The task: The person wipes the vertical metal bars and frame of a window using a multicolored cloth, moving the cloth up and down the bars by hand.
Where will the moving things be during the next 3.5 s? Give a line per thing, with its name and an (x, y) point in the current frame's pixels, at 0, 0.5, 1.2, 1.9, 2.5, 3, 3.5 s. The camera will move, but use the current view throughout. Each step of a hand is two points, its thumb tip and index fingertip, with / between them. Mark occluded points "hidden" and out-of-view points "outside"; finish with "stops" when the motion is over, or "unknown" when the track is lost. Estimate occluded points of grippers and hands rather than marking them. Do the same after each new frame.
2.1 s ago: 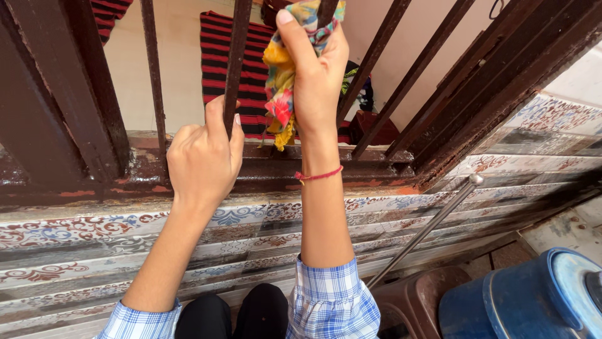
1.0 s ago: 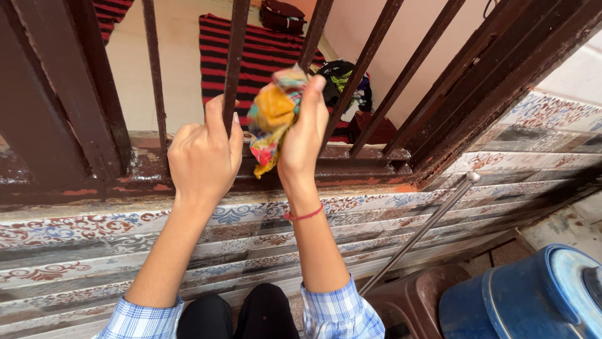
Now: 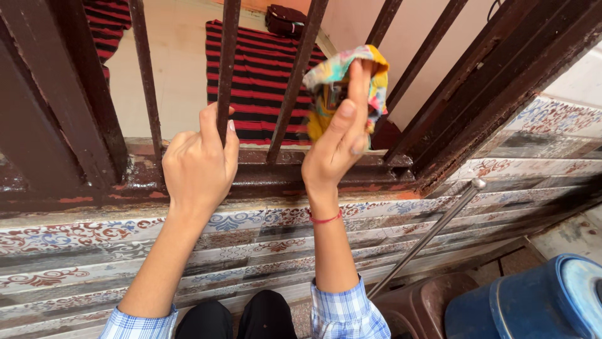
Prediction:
multicolored yellow cloth: (343, 87) (334, 95) (336, 79) (320, 124) (326, 106) (374, 62) (354, 78)
right hand: (337, 100)/(356, 73) (330, 103)/(328, 90) (331, 75)/(345, 55) (329, 111)/(318, 110) (329, 111)/(325, 102) outside/(391, 17) (366, 62)/(344, 76)

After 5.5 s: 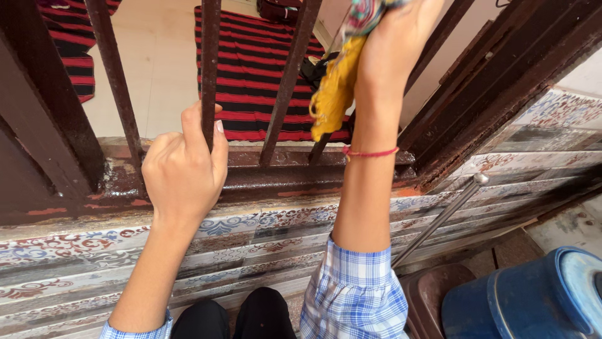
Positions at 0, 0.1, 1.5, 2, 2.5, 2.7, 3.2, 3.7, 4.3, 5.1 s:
multicolored yellow cloth: (346, 57) (355, 45) hidden hidden (355, 56) (352, 57) (354, 57) (356, 58) (353, 59) (334, 95)
right hand: outside (395, 17)/outside unknown

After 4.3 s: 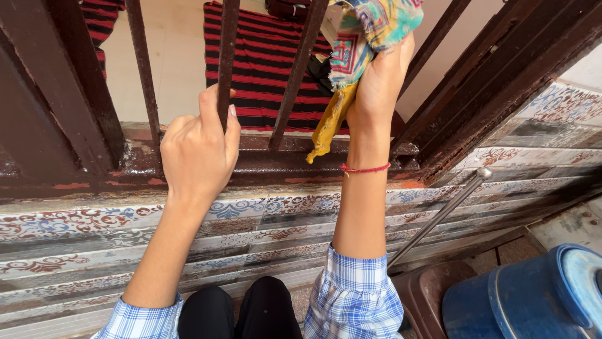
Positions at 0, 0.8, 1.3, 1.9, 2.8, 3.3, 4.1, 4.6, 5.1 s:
multicolored yellow cloth: (362, 49) (343, 84) (331, 114) (451, 145) (384, 88) (369, 117) (362, 113) (399, 69) (437, 24)
right hand: (393, 21)/(385, 3) (364, 68)/(358, 57) (345, 105)/(341, 94) (464, 144)/(470, 124) (416, 53)/(417, 31) (396, 97)/(379, 94) (387, 96)/(381, 86) unknown

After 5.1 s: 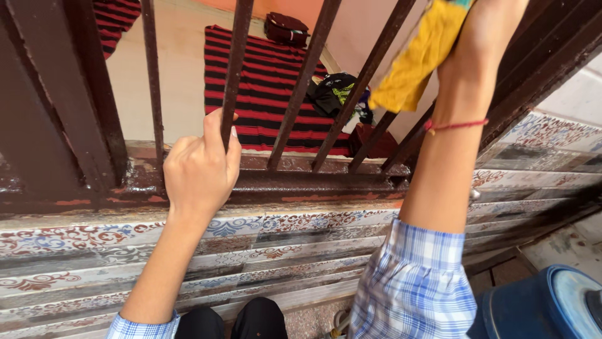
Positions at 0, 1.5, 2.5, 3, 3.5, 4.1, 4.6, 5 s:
multicolored yellow cloth: (421, 52) (440, 73) (379, 92) (354, 143) (483, 151) (391, 126) (386, 143) (390, 147)
right hand: outside outside/(474, 23) (426, 66)/(415, 44) (388, 128)/(377, 118) (503, 155)/(525, 133) (405, 108)/(418, 89) (384, 146)/(391, 115) (395, 155)/(399, 132)

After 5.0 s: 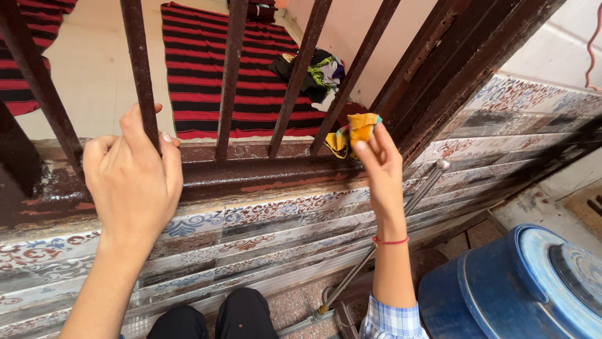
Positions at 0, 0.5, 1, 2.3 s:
multicolored yellow cloth: (356, 132) (362, 110) (359, 115) (410, 37)
right hand: (360, 140)/(364, 114) (367, 103)/(362, 94) (361, 105)/(359, 94) (422, 9)/(420, 2)

